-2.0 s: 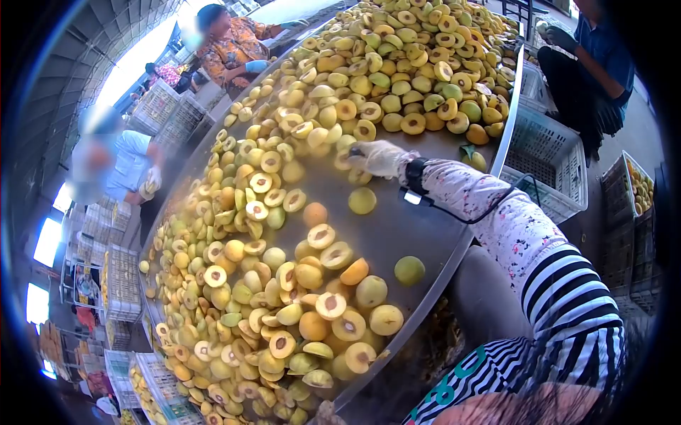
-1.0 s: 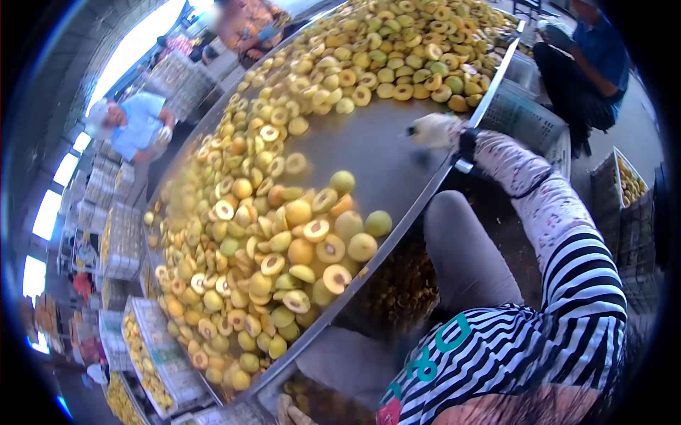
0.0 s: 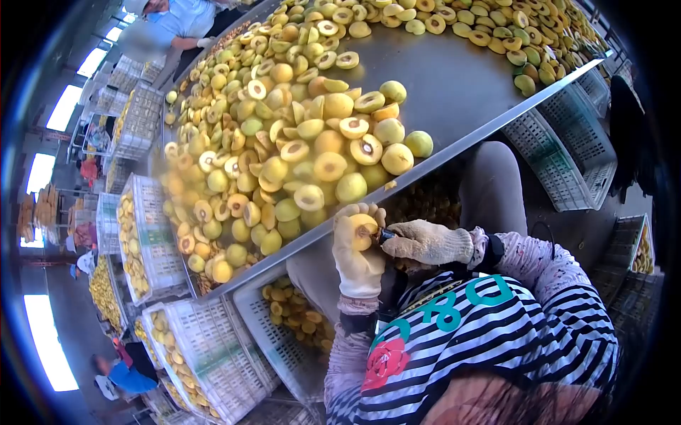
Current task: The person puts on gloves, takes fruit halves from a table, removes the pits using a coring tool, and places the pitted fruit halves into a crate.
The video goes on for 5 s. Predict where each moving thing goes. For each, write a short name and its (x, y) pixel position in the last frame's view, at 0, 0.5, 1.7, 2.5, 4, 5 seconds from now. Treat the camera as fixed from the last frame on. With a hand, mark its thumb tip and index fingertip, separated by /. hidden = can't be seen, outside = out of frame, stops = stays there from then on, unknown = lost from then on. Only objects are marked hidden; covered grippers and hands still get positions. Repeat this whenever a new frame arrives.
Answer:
orange-yellow peach half: (362, 231) (365, 235) (381, 223) (379, 221) (372, 228) (388, 238)
left hand: (337, 217)/(354, 209) (336, 216)/(363, 217) (369, 194)/(384, 185) (359, 199)/(373, 188) (349, 210)/(370, 205) (386, 205)/(407, 207)
right hand: (385, 245)/(389, 254) (376, 256)/(378, 261) (394, 247)/(388, 249) (391, 242)/(388, 247) (393, 242)/(394, 241) (397, 265)/(417, 277)

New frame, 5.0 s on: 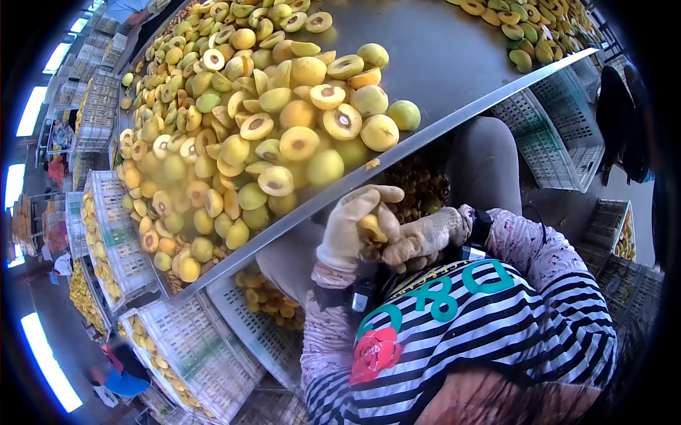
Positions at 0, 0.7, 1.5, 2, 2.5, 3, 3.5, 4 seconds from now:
dark-handled coring tool: hidden (369, 230) (382, 225) (353, 222) (355, 227) (356, 225) (357, 224) (363, 251)
orange-yellow peach half: (371, 226) (333, 248) hidden hidden hidden hidden hidden hidden
yellow peach half: (276, 181) (276, 181) (330, 212) (331, 215) (340, 215) (350, 214) (342, 216) (349, 229)
left hand: (370, 191)/(395, 193) (311, 229)/(325, 217) (324, 195)/(322, 178) (303, 206)/(316, 192) (333, 227)/(342, 194) (316, 200)/(336, 171) (302, 197)/(314, 167) (328, 193)/(348, 182)
right hand: (385, 260)/(407, 271) (370, 246)/(370, 239) (384, 245)/(383, 248) (345, 240)/(340, 233) (358, 246)/(370, 265) (363, 230)/(378, 261) (360, 235)/(374, 257) (371, 235)/(384, 272)

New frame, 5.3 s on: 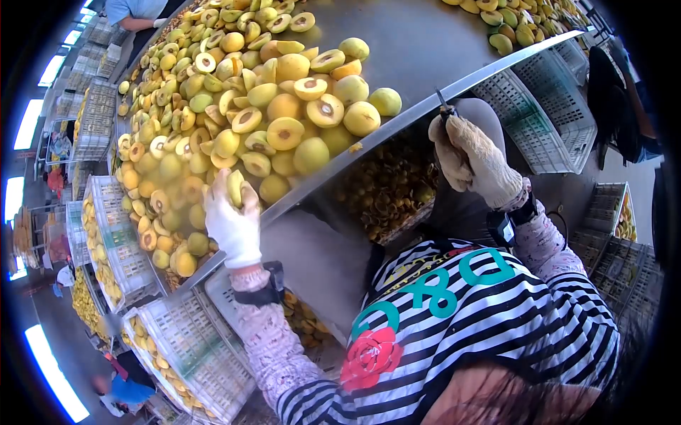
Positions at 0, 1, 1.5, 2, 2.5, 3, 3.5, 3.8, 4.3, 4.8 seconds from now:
dark-handled coring tool: (447, 112) (505, 69) (497, 72) (470, 71) (377, 198) (329, 222) (339, 223) (330, 235) (314, 256) (331, 250)
yellow-green peach half: (235, 188) hidden hidden (415, 186) (349, 200) (311, 213) (313, 209) (327, 240) (306, 236) (333, 228)
left hand: (243, 185)/(225, 171) (423, 188)/(424, 182) (429, 173)/(426, 166) (420, 165)/(418, 172) (314, 190)/(340, 169) (271, 205)/(293, 189) (286, 208)/(291, 186) (309, 230)/(327, 209) (284, 219)/(297, 203) (321, 210)/(349, 198)
right hand: (457, 119)/(439, 140) (522, 70)/(498, 79) (514, 72)/(489, 83) (481, 72)/(466, 95) (378, 212)/(378, 212) (324, 236)/(336, 244) (338, 239)/(347, 247) (345, 258)/(361, 263) (319, 252)/(346, 274) (334, 254)/(343, 258)

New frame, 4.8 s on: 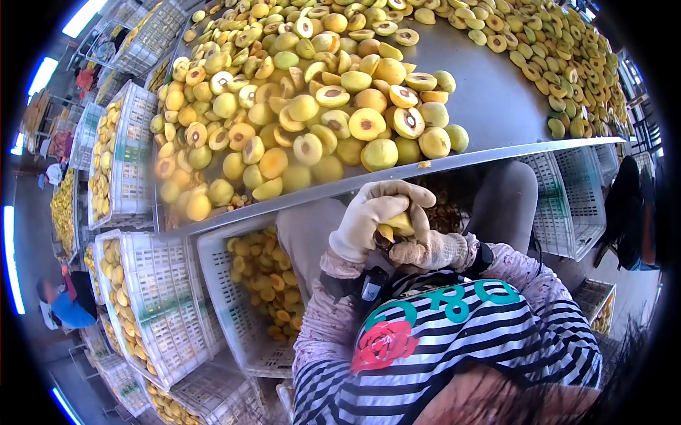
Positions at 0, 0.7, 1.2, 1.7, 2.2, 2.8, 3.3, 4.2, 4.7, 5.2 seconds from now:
dark-handled coring tool: (385, 243) (397, 239) (420, 198) (388, 211) (382, 219) (382, 240) (382, 240) (393, 222) (384, 231) (397, 217)
yellow-green peach half: (397, 224) (400, 217) (245, 272) hidden hidden hidden hidden hidden hidden hidden
left hand: (402, 202)/(429, 201) (392, 184)/(416, 186) (233, 266)/(231, 253) (257, 269)/(256, 262) (272, 314)/(265, 313) (278, 297)/(273, 299) (283, 285)/(280, 280) (254, 319)/(256, 318) (278, 185)/(250, 163) (330, 139)/(300, 115)
right hand: (391, 247)/(390, 256) (410, 240)/(424, 267) (422, 201)/(419, 227) (389, 218)/(393, 236) (380, 235)/(383, 230) (378, 256)/(385, 247) (380, 254)/(386, 248) (389, 234)/(391, 232) (388, 240)/(382, 229) (394, 224)/(395, 226)

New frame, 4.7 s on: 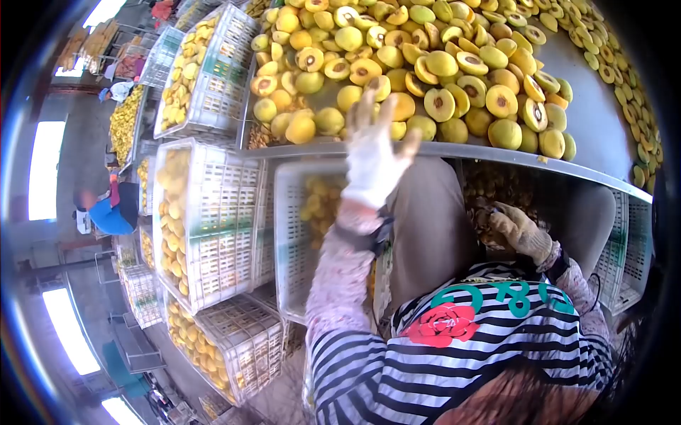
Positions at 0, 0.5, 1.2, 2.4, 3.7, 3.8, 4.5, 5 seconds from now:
dark-handled coring tool: (494, 209) (506, 200) (497, 214) (508, 207) (554, 198) (546, 198) (546, 212) (530, 197)
pale yellow peach half: (439, 104) hidden hidden (488, 191) (524, 187) (523, 186) (518, 178) (512, 178)
left hand: (414, 128)/(390, 95) (468, 102)/(443, 69) (447, 117)/(433, 91) (470, 155)/(501, 156) (539, 170)/(540, 161) (539, 171)/(536, 161) (515, 136)/(534, 153) (511, 143)/(525, 150)
right hand: (498, 219)/(489, 207) (504, 206)/(498, 208) (489, 219)/(484, 211) (507, 221)/(499, 207) (549, 208)/(553, 181) (537, 211)/(544, 179) (547, 228)/(537, 215) (530, 207)/(522, 198)

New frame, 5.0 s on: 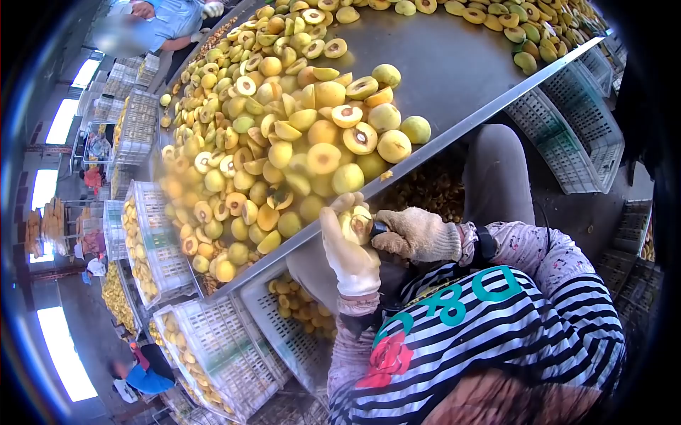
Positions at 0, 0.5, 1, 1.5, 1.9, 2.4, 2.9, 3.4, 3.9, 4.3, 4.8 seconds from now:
dark-handled coring tool: (378, 228) (380, 231) (378, 230) (382, 228) (377, 234) (364, 241) (396, 228) (365, 225) (353, 227) (387, 201) (384, 225)
pale yellow peach half: (355, 224) (364, 218) (364, 213) (371, 213) (363, 221) (362, 227) (362, 223) hidden hidden hidden hidden
yellow peach half: (269, 242) (269, 242) (269, 242) (269, 242) (269, 242) (269, 242) (269, 242) (269, 242) (318, 245) (357, 223) (348, 226)
left hand: (321, 211)/(345, 198) (338, 211)/(353, 185) (375, 223)/(358, 189) (368, 195)/(371, 166) (343, 209)/(349, 187) (356, 214)/(369, 198) (336, 196)/(345, 176) (256, 284)/(246, 276) (334, 255)/(302, 234) (328, 216)/(342, 195) (331, 225)/(331, 204)
right hand: (376, 242)/(377, 231) (378, 249)/(373, 239) (380, 252)/(372, 252) (378, 244)/(368, 236) (371, 240)/(381, 250) (369, 244)/(392, 265) (406, 209)/(421, 247) (369, 233)/(383, 253) (357, 241)/(369, 256) (378, 215)/(391, 233) (379, 235)/(387, 248)

